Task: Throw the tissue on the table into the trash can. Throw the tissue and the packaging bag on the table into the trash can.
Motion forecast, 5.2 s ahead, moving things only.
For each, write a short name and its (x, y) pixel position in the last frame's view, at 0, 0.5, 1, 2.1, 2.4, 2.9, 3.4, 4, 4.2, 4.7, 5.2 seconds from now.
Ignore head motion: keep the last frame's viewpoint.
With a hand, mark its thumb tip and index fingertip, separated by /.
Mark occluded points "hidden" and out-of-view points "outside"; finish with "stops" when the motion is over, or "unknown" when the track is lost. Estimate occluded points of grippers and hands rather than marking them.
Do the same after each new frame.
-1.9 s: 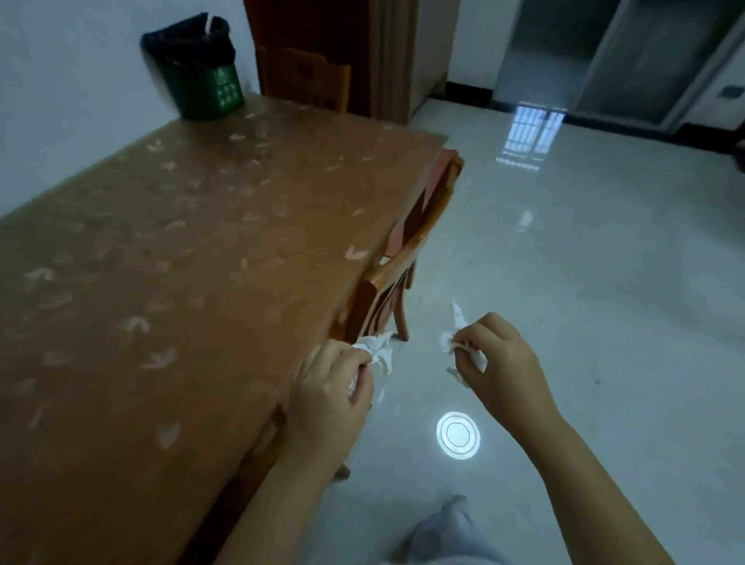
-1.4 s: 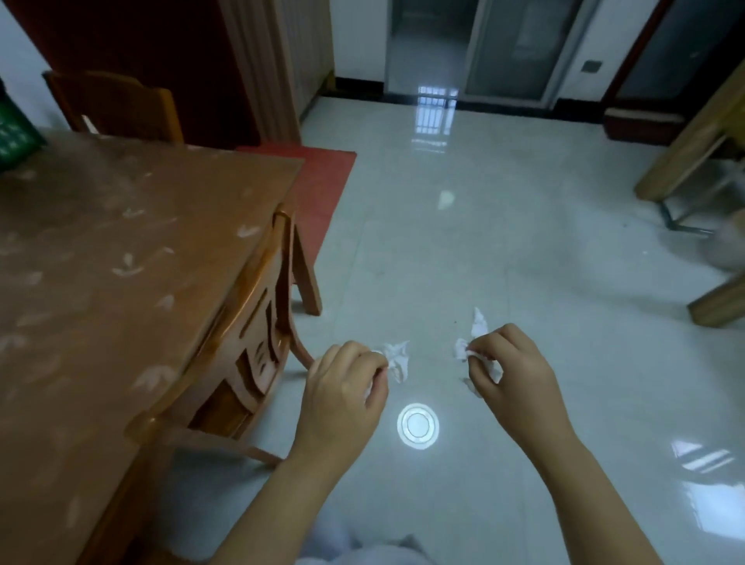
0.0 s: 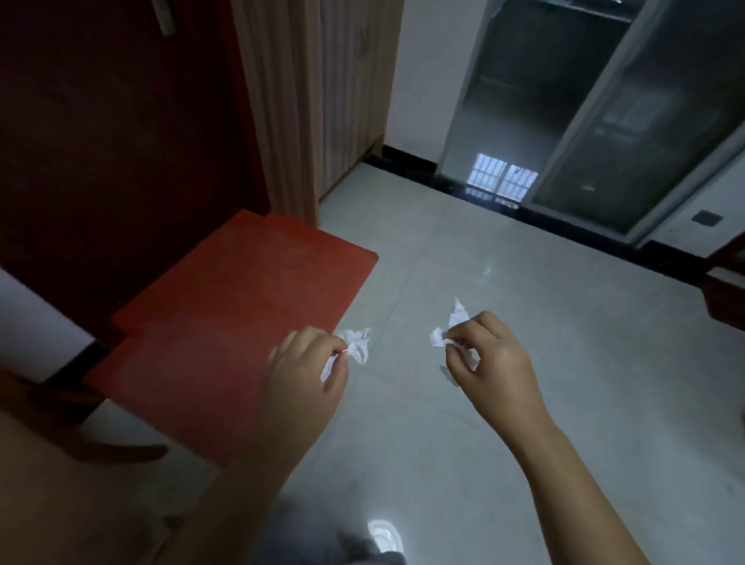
crumpled white tissue: (353, 346) (185, 194) (31, 162) outside outside outside outside hidden hidden hidden hidden
torn white tissue: (452, 334) (240, 178) (87, 151) outside outside outside hidden hidden hidden hidden hidden
left hand: (337, 350)/(338, 356) (172, 198)/(178, 207) (24, 168)/(26, 173) outside outside outside outside outside outside outside (242, 282)/(257, 303)
right hand: (457, 348)/(450, 346) (244, 179)/(243, 185) (94, 154)/(90, 155) outside outside outside outside outside outside outside (166, 303)/(168, 328)

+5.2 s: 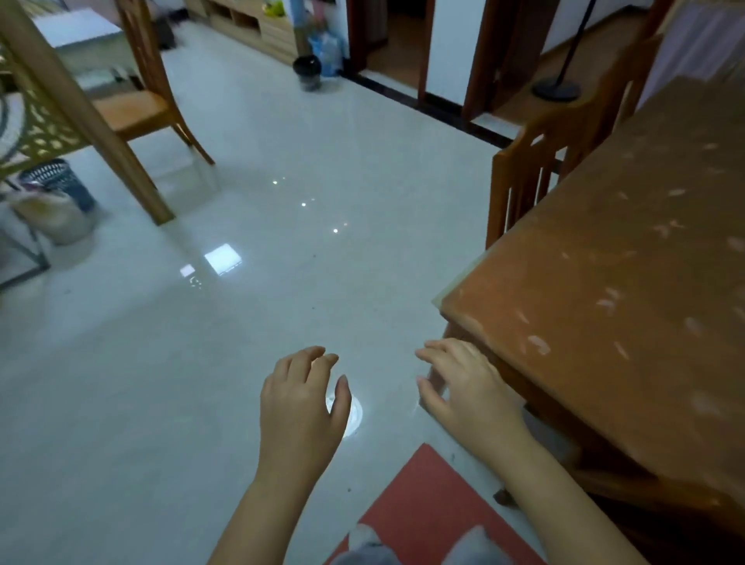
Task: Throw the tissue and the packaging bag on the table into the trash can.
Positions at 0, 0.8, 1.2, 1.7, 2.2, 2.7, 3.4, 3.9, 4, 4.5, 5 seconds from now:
left hand: (339, 375)/(332, 363) (310, 141)/(310, 144) (332, 92)/(332, 99) (372, 54)/(374, 63) (462, 11)/(461, 19) (523, 1)/(523, 9) outside outside outside outside outside
right hand: (421, 377)/(420, 357) (366, 147)/(369, 144) (374, 100)/(379, 101) (407, 55)/(414, 65) (498, 34)/(505, 31) (546, 15)/(553, 13) (635, 3)/outside (714, 5)/(723, 3) (727, 9)/(738, 6) outside outside

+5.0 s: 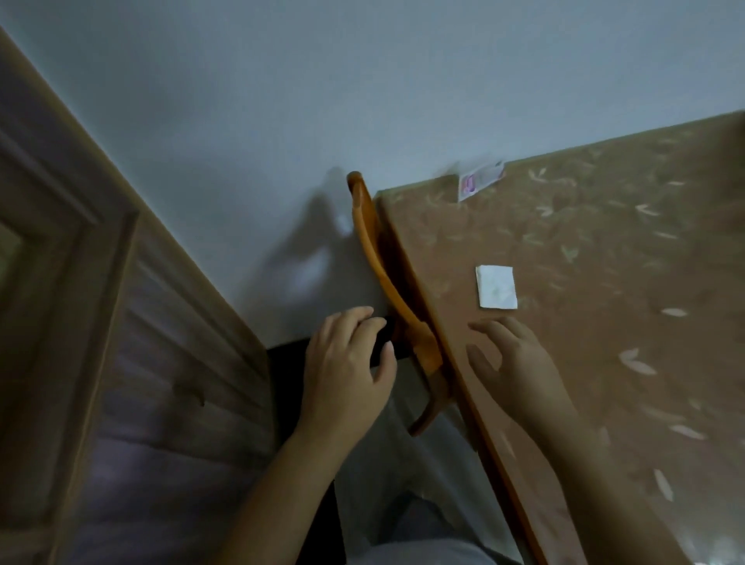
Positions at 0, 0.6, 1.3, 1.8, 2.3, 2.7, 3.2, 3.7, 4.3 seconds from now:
folded white tissue: (496, 287) (496, 287) (490, 282) (493, 252) (508, 209) (503, 214) (513, 253) (501, 370) outside
clear packaging bag with purple label: (480, 179) (480, 179) (480, 179) (480, 179) (477, 176) (480, 178) (503, 213) (532, 318) outside
left hand: (385, 339)/(379, 324) (420, 222)/(421, 220) (428, 195)/(435, 195) (443, 184)/(449, 178) (466, 176)/(461, 172) (465, 176)/(462, 176) (468, 192)/(467, 185) (485, 263)/(486, 254) outside
right hand: (469, 346)/(470, 324) (501, 288)/(509, 278) (484, 295)/(494, 291) (492, 259)/(493, 258) (507, 214)/(510, 214) (503, 220)/(505, 218) (509, 261)/(511, 257) (481, 378)/(484, 377) outside

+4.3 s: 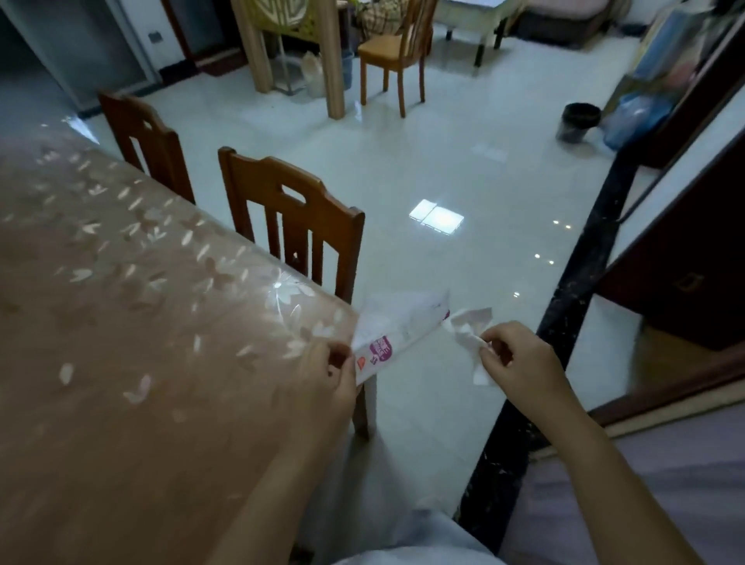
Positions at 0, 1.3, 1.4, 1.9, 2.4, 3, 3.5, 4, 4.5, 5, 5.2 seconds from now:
folded white tissue: (473, 338) (463, 106) (446, 94) (348, 59) (222, 42) (148, 26) (57, 33) outside outside outside outside
clear packaging bag with purple label: (396, 328) (424, 122) (408, 112) (317, 81) (201, 66) (125, 49) (40, 63) outside outside outside outside
left hand: (357, 354)/(353, 351) (408, 115)/(413, 107) (394, 105)/(400, 97) (312, 70)/(314, 64) (195, 53)/(195, 47) (116, 36)/(116, 29) (33, 52)/(30, 46) outside outside outside outside
right hand: (486, 349)/(484, 347) (470, 108)/(470, 105) (453, 96)/(453, 92) (355, 58)/(354, 55) (229, 39)/(228, 39) (154, 25)/(151, 22) (62, 31)/(59, 27) outside outside outside outside

